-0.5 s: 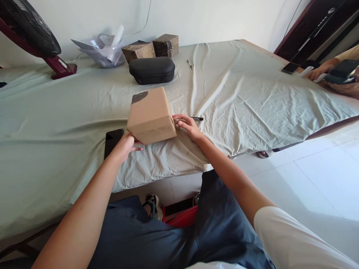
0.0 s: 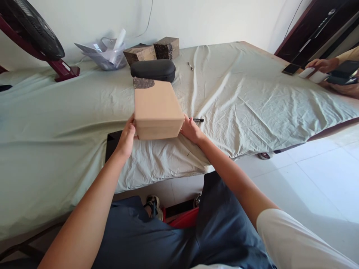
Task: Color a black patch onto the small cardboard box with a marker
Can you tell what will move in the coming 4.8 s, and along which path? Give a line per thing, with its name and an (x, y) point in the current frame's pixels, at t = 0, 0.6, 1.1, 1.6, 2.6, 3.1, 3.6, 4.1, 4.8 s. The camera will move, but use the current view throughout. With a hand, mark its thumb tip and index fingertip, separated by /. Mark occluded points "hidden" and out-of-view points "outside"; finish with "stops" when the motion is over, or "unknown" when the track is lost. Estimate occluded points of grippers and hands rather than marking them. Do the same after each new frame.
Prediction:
cardboard box with black scribbled corner: (157, 109) (155, 118) (158, 117) (154, 119) (156, 119) (156, 119) (156, 120) (163, 115) (171, 124)
black marker: (197, 120) (197, 120) (197, 120) (197, 120) (198, 122) (199, 124) (200, 126) (218, 88) (184, 126)
left hand: (135, 122)/(140, 115) (153, 145)/(147, 125) (156, 146)/(150, 126) (148, 152)/(141, 134) (159, 143)/(134, 108) (157, 134)/(146, 113) (158, 136)/(135, 102) (154, 116)/(150, 113) (171, 129)/(156, 114)
right hand: (187, 117)/(172, 117) (178, 138)/(173, 107) (175, 140)/(168, 112) (182, 129)/(175, 109) (187, 121)/(184, 120) (186, 120)/(184, 121) (188, 128)/(188, 116) (205, 104)/(206, 96) (166, 118)/(162, 116)

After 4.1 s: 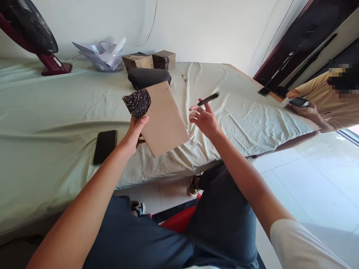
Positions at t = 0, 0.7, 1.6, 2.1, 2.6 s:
cardboard box with black scribbled corner: (158, 118) (165, 126) (164, 126) hidden hidden
black marker: (208, 99) (178, 127) (178, 124) (196, 117) (186, 128)
left hand: (151, 118)/(146, 115) (165, 131)/(151, 117) (168, 132)/(151, 115) unknown
right hand: (196, 111)/(197, 105) (162, 120)/(158, 118) (164, 120)/(163, 122) (199, 108)/(189, 108) (189, 131)/(185, 129)

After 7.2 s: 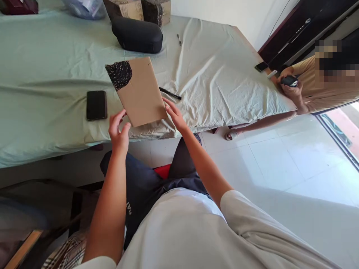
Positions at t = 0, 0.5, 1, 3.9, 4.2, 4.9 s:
cardboard box with black scribbled corner: (137, 91) (149, 100) (149, 100) (144, 100) (145, 101) (157, 75)
left hand: (129, 122)/(122, 110) (137, 120)/(131, 106) (128, 115)/(135, 105) (116, 114)/(132, 100) (118, 120)/(118, 96) (159, 116)/(159, 102)
right hand: (163, 104)/(158, 98) (169, 112)/(167, 102) (170, 107)/(164, 99) unknown

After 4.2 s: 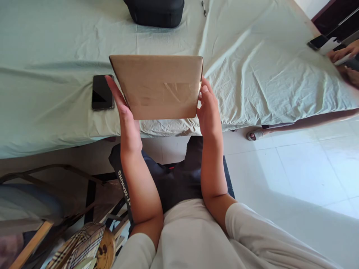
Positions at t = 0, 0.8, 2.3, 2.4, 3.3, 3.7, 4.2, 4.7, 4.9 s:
cardboard box with black scribbled corner: (159, 87) (179, 46) (183, 80) (183, 69) (154, 73) (157, 72) (157, 74) (156, 73) (153, 71)
black marker: hidden hidden hidden hidden hidden (200, 90) (201, 92) (199, 91) (194, 85)
left hand: (121, 112)/(123, 77) (178, 109)/(179, 89) unknown
right hand: (203, 85)/(188, 74) (195, 104)/(189, 94) (185, 105)/(186, 96) (186, 103)/(186, 95) (182, 79)/(181, 81) (183, 79)/(181, 81) (182, 78)/(180, 79) (182, 81)/(184, 66) (184, 81)/(185, 69)

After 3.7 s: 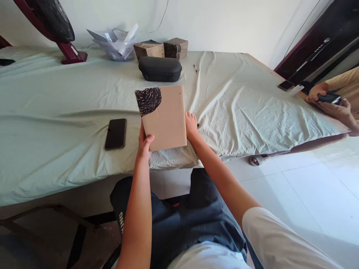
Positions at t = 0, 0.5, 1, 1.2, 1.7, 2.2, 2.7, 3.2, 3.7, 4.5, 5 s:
cardboard box with black scribbled corner: (163, 117) (163, 118) (162, 118) (160, 116) (162, 114) (163, 113) (170, 116) (171, 118) stops
black marker: (198, 126) (199, 127) (198, 126) (193, 121) (190, 121) (190, 111) (217, 103) (191, 113) (192, 114) (179, 122) (171, 114)
left hand: (153, 135)/(149, 120) (152, 135)/(150, 120) (149, 134)/(149, 121) (147, 133)/(149, 122) (149, 129)/(149, 118) (152, 128)/(148, 116) (161, 132)/(152, 117) (165, 134)/(154, 119) stops
right hand: (184, 118)/(182, 118) (183, 117)/(181, 117) (183, 119)/(184, 108) (185, 119)/(185, 109) (188, 121)/(183, 120) (191, 112)/(190, 100) (211, 93)/(208, 96) (180, 103)/(178, 103) (179, 105)/(180, 107) (169, 117)/(168, 115) (164, 112)/(162, 109)

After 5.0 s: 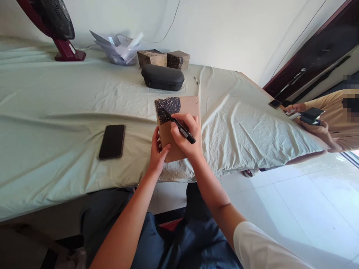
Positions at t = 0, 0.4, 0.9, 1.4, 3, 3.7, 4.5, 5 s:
cardboard box with black scribbled corner: (178, 127) (177, 127) (155, 121) (149, 119) (147, 119) (148, 116) (150, 111) (149, 110)
black marker: (179, 126) (195, 131) (207, 129) (189, 132) (188, 128) stops
black smartphone: (112, 141) (112, 141) (112, 141) (112, 141) (112, 141) (112, 141) (109, 139) (106, 136)
left hand: (170, 144)/(158, 127) (169, 143)/(158, 127) (154, 142)/(127, 119) (148, 142)/(128, 118) (144, 140)/(129, 119) (141, 137)/(131, 117) unknown
right hand: (173, 123)/(170, 120) (186, 122)/(183, 121) (204, 134)/(206, 126) (192, 136)/(187, 130) (177, 121)/(177, 120) (170, 127)/(159, 112) (163, 130)/(165, 106) (162, 132)/(168, 106)

